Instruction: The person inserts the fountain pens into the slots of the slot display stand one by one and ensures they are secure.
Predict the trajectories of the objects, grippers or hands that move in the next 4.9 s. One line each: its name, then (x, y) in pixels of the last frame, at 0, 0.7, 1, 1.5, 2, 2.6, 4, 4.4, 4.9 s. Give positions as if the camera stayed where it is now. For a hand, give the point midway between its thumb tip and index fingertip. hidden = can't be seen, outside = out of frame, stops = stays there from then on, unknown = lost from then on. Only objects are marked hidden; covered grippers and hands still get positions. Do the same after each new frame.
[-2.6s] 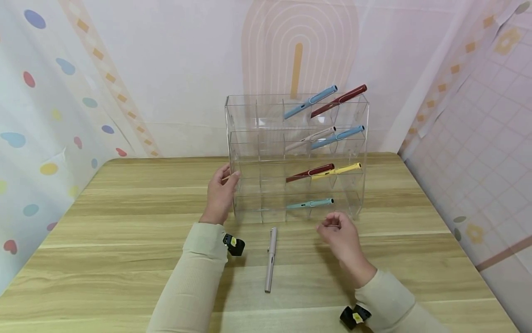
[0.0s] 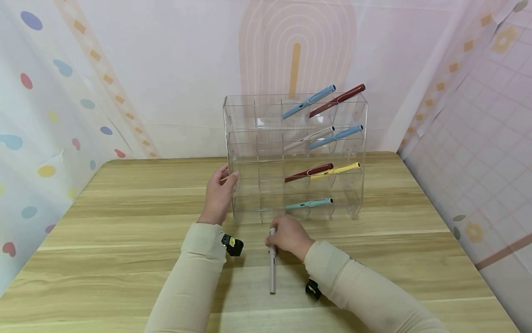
pale pink fountain pen: (273, 261) (281, 261) (283, 259) (292, 248) (310, 233) (336, 217) (353, 194) (344, 196) (339, 199)
right hand: (256, 237) (260, 232) (264, 226) (279, 214) (303, 203) (336, 192) (359, 186) (348, 191) (341, 194)

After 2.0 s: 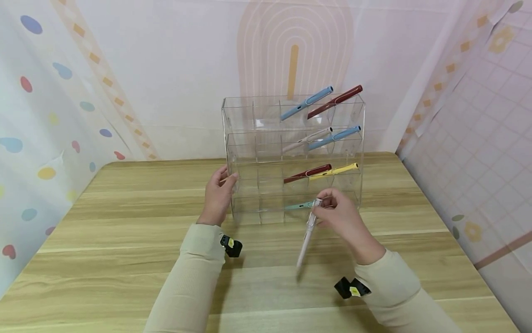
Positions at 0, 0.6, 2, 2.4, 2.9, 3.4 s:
pale pink fountain pen: (308, 234) (335, 217) (352, 194) (342, 197) (337, 199) (335, 201)
right hand: (302, 203) (335, 192) (357, 187) (347, 192) (340, 195) (336, 197)

